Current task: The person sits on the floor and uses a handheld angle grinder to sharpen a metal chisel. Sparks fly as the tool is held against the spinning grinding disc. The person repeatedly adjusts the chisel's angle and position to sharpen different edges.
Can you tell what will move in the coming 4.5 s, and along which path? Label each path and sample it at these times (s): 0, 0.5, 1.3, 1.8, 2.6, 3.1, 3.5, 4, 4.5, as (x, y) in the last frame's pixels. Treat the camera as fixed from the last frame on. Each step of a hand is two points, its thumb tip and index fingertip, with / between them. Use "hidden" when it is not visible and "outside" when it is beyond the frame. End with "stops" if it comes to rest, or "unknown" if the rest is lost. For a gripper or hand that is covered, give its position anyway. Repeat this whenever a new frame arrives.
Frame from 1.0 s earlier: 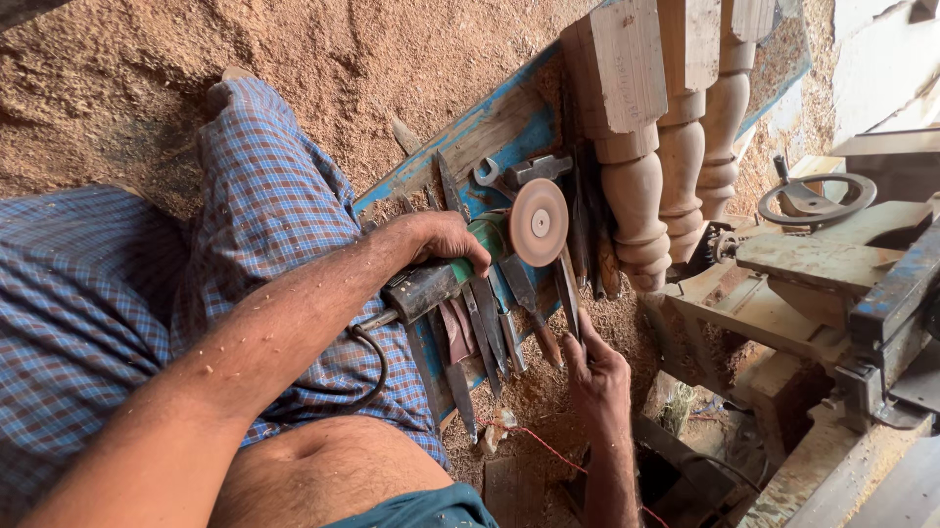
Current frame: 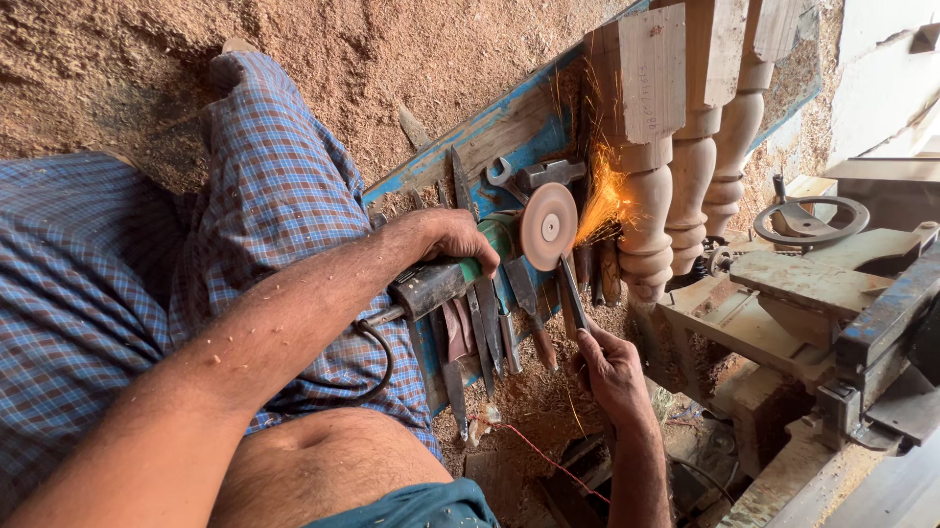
green angle grinder: (485, 255) (485, 255) (469, 232) (472, 215) (452, 203) (446, 220) (455, 227) (468, 209) (466, 244)
flat steel chisel: (577, 308) (578, 306) (508, 321) (539, 332) (539, 332) (539, 332) (539, 332) hidden hidden
long dark metal chisel: hidden hidden hidden hidden hidden (605, 218) (612, 195) (635, 334) (557, 410)
turned wooden table leg: (642, 154) (642, 154) (642, 154) (642, 154) (622, 159) (614, 175) stops
left hand: (490, 275)/(476, 271) (491, 276)/(476, 271) (489, 241)/(482, 244) (493, 219)/(492, 219) (472, 208)/(474, 206) (467, 226)/(468, 215) (477, 240)/(477, 220) (489, 223)/(488, 230) (477, 257)/(469, 257)
right hand: (582, 335)/(575, 315) (581, 329)/(571, 315) (478, 359)/(501, 329) (589, 288)/(623, 276) (618, 227)/(637, 249) (652, 225)/(658, 219) (595, 227)/(609, 231) (614, 363)/(608, 355) (564, 387)/(561, 353)

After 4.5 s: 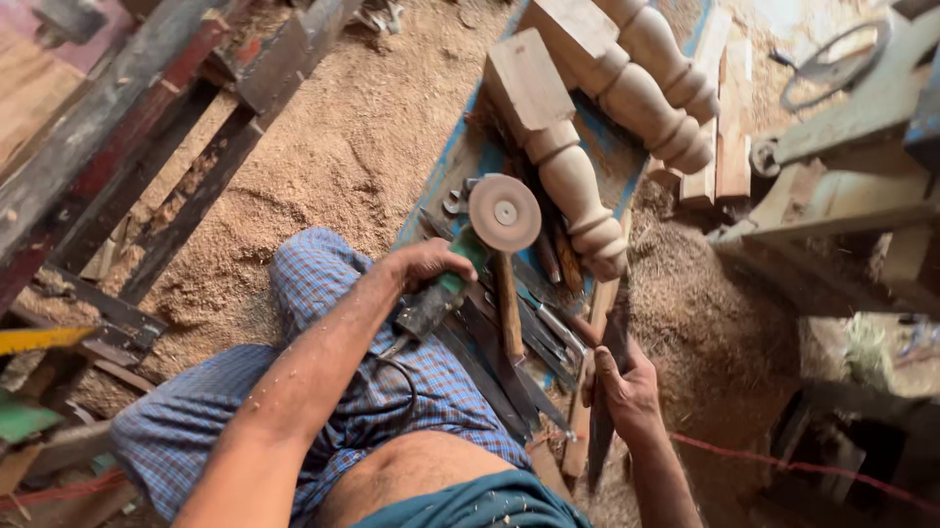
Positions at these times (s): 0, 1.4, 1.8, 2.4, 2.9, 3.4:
long dark metal chisel: (608, 378) (580, 336) (575, 323) (573, 317) stops
right hand: (596, 351)/(585, 324) (566, 347)/(583, 303) (563, 348)/(579, 299) (562, 345)/(575, 294) stops

